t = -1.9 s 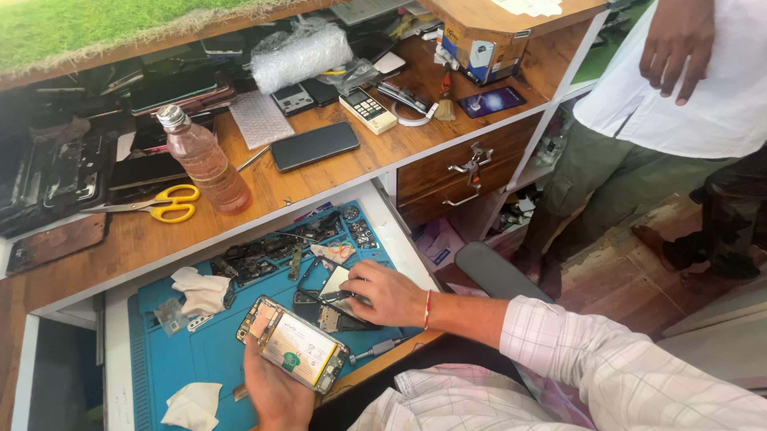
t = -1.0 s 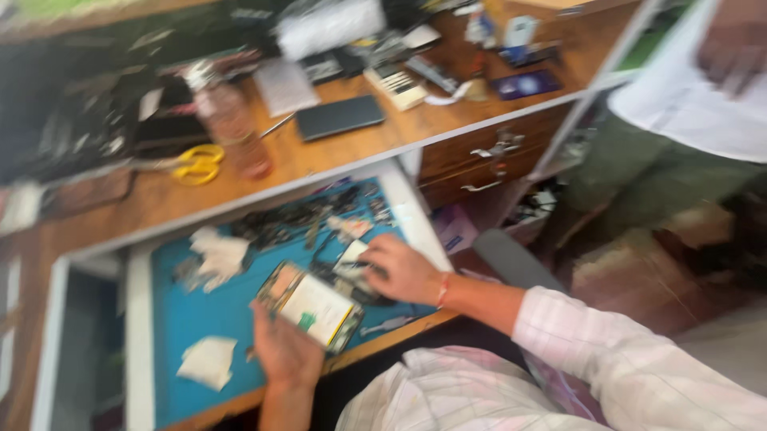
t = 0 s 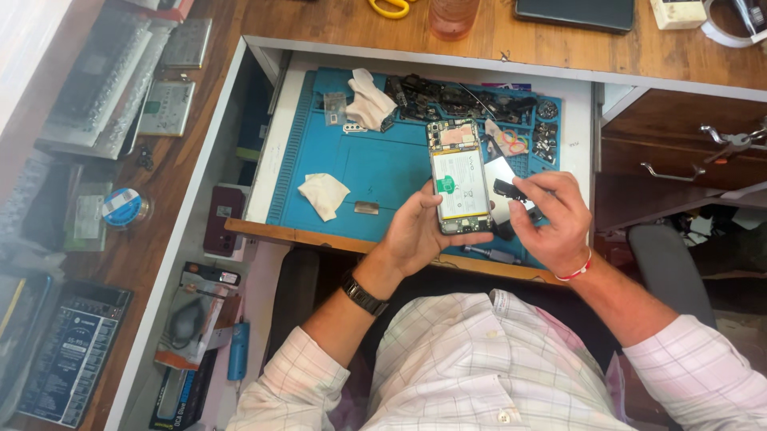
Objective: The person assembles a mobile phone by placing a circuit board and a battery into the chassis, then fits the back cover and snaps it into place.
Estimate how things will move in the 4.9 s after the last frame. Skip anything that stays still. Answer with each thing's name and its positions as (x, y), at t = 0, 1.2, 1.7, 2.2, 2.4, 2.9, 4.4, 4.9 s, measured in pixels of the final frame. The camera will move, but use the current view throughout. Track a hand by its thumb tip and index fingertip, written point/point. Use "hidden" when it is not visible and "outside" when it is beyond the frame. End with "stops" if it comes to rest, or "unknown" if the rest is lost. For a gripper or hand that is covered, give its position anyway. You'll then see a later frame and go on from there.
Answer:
open phone chassis with battery: (459, 177) (461, 175) (454, 169) (457, 174) (461, 175) (460, 170) (424, 204) (419, 203)
small black speaker module: (509, 189) (458, 224) (463, 217) (474, 224) (474, 225) (464, 224) (435, 253) (435, 250)
phone back frame with silver plate: (502, 182) (502, 182) (502, 182) (502, 182) (502, 182) (502, 182) (517, 169) (514, 171)
left hand: (438, 193)/(468, 171) (446, 207)/(461, 176) (458, 215)/(451, 174) (460, 223)/(454, 174) (461, 221)/(456, 176) (464, 229)/(457, 177) (393, 166)/(445, 174) (373, 168)/(432, 167)
right hand: (515, 198)/(520, 179) (481, 237)/(466, 223) (475, 235)/(466, 221) (492, 216)/(483, 199) (486, 222)/(480, 222) (486, 221)/(483, 228) (528, 190)/(518, 154) (473, 203)/(489, 173)

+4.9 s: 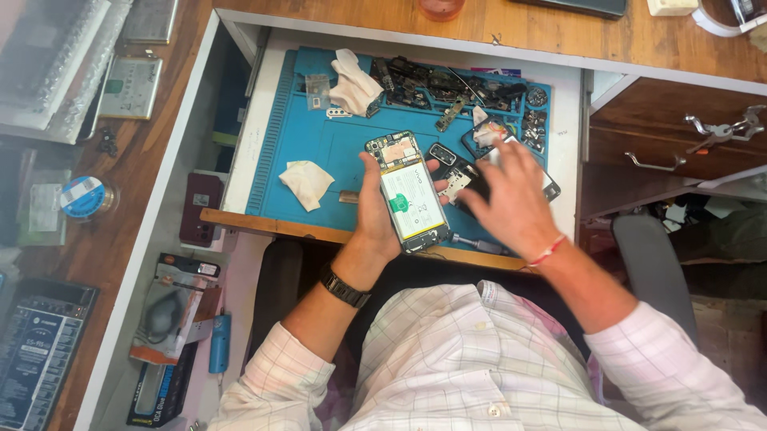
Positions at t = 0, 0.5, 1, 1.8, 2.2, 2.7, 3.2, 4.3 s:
open phone chassis with battery: (407, 192) (410, 190) (417, 194) (424, 205) (429, 207) (431, 206) (436, 210) (436, 220)
small black speaker module: (424, 241) (426, 239) (429, 244) (429, 253) (432, 257) (433, 256) (434, 262) (432, 270)
black circuit board cover plate: (457, 183) (461, 172) (466, 157) (418, 163) (422, 164) (430, 167) (438, 169) (437, 178)
left hand: (359, 154)/(422, 153) (361, 153)/(430, 156) (369, 156)/(438, 158) (383, 157)/(434, 165) (403, 160)/(429, 163) (405, 166)/(430, 164) (414, 165)/(449, 170) (436, 177)/(443, 171)
right hand: (464, 191)/(481, 160) (455, 180)/(467, 155) (480, 162)/(473, 153) (425, 197)/(411, 182) (442, 183)/(433, 169) (483, 151)/(457, 158) (459, 157)/(462, 141) (451, 168)/(462, 136)

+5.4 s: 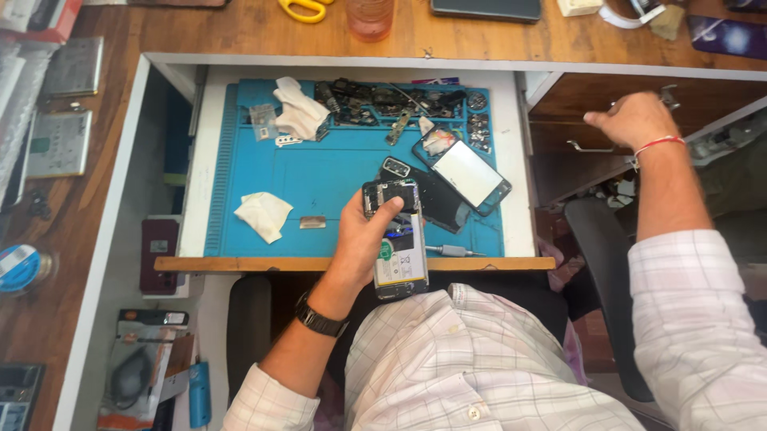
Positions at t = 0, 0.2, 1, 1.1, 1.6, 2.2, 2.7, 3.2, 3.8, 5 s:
wooden cash drawer with keys: (641, 98) (648, 98) (681, 177) stops
bunch of banknotes: hidden hidden hidden hidden hidden (621, 101) (612, 103) (603, 105) stops
right hand: (586, 117)/(613, 119) (587, 145)/(604, 138) (673, 147)/(677, 151) (646, 121)/(653, 108) (614, 68)/(621, 69) (627, 94)/(631, 84) (591, 54)/(594, 36) (600, 94)/(609, 82) (601, 56)/(591, 60) (588, 81)/(584, 71)

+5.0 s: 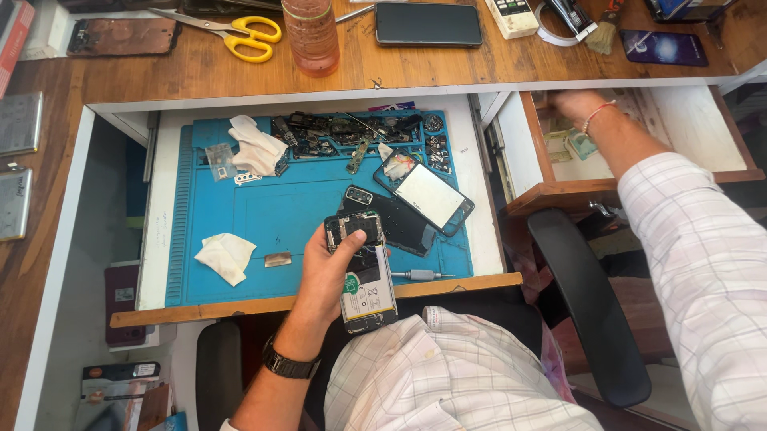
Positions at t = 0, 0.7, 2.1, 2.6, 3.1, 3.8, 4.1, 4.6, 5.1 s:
open phone chassis with battery: hidden (362, 272) (366, 275) (364, 268) (364, 269) (343, 255) stops
small black speaker module: hidden (371, 321) (375, 326) (374, 319) (373, 320) (379, 291) (380, 290) (385, 288) (381, 281)
phone back frame with silver plate: (424, 193) (424, 193) (424, 193) (424, 193) (424, 193) (421, 191) (418, 188) (411, 198) (374, 219)
black circuit board cover plate: hidden (354, 230) (357, 234) (355, 226) (354, 228) (312, 224) (311, 223) (319, 221) (311, 222)
bunch of banknotes: (551, 116) (603, 117) (692, 65) hidden hidden hidden hidden hidden hidden
right hand: (535, 99)/(530, 89) (632, 128)/(644, 112) (695, 57)/(704, 50) unknown

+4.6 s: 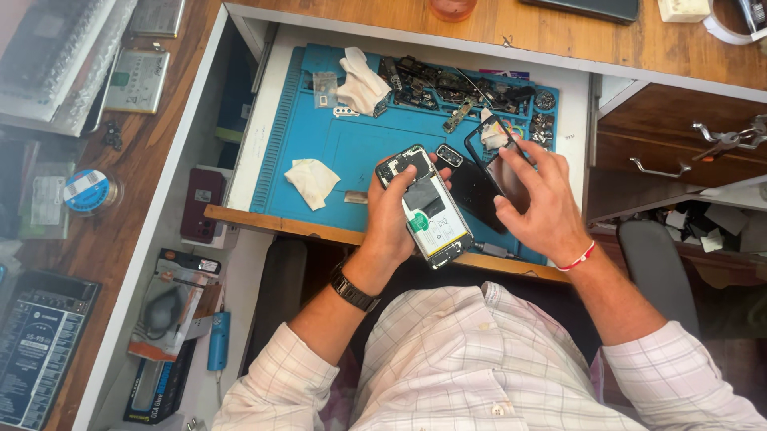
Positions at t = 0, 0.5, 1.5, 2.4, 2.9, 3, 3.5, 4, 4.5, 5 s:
open phone chassis with battery: (424, 206) (419, 202) (417, 191) (415, 189) (418, 187) (418, 187) (408, 200) (398, 199) (403, 199) (394, 205)
phone back frame with silver plate: (505, 168) (463, 178) (411, 191) (408, 191) (410, 189) (410, 189) (406, 200) (396, 198) (402, 200) (394, 205)
left hand: (411, 167)/(411, 156) (362, 158)/(396, 140) (360, 156)/(400, 131) (366, 155)/(404, 135) (367, 154)/(406, 134) (367, 153)/(406, 133) (401, 161)/(399, 148) (374, 150)/(373, 153) (370, 150)/(384, 162) (361, 152)/(387, 169)
right hand: (500, 201)/(505, 150) (462, 218)/(465, 165) (411, 229)/(409, 174) (409, 223)/(407, 176) (409, 222)/(407, 176) (411, 223)/(409, 178) (410, 242)/(421, 196) (438, 236)/(433, 211) (438, 236)/(433, 211) (429, 247)/(429, 221)

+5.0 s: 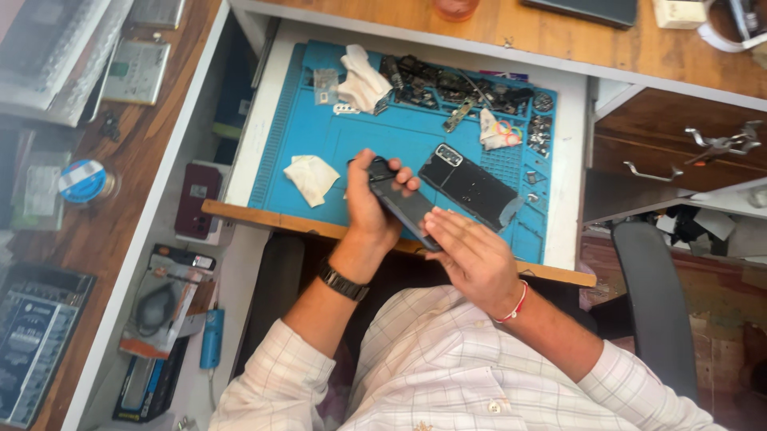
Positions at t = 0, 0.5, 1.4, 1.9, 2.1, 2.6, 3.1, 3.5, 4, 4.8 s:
open phone chassis with battery: (398, 204) (405, 211) (425, 192) (429, 194) (419, 198) (408, 189) (409, 192) (404, 190) (407, 195) (395, 192)
phone back frame with silver plate: (399, 202) (405, 211) (427, 191) (430, 193) (419, 198) (408, 189) (409, 192) (405, 190) (407, 195) (395, 192)
left hand: (366, 149)/(392, 167) (361, 155)/(376, 159) (364, 150)/(388, 129) (380, 151)/(394, 137) (397, 158)/(389, 138) (387, 149)/(376, 138) (382, 148)/(374, 138) (360, 143)/(370, 140) (349, 140)/(374, 143) (348, 143)/(384, 150)
right hand: (432, 246)/(434, 219) (456, 240)/(442, 221) (445, 230)/(451, 203) (444, 232)/(447, 206) (439, 233)/(444, 205) (456, 234)/(445, 208) (452, 232)/(444, 208) (448, 227)/(447, 206) (442, 228)/(425, 207) (434, 244)/(419, 224)

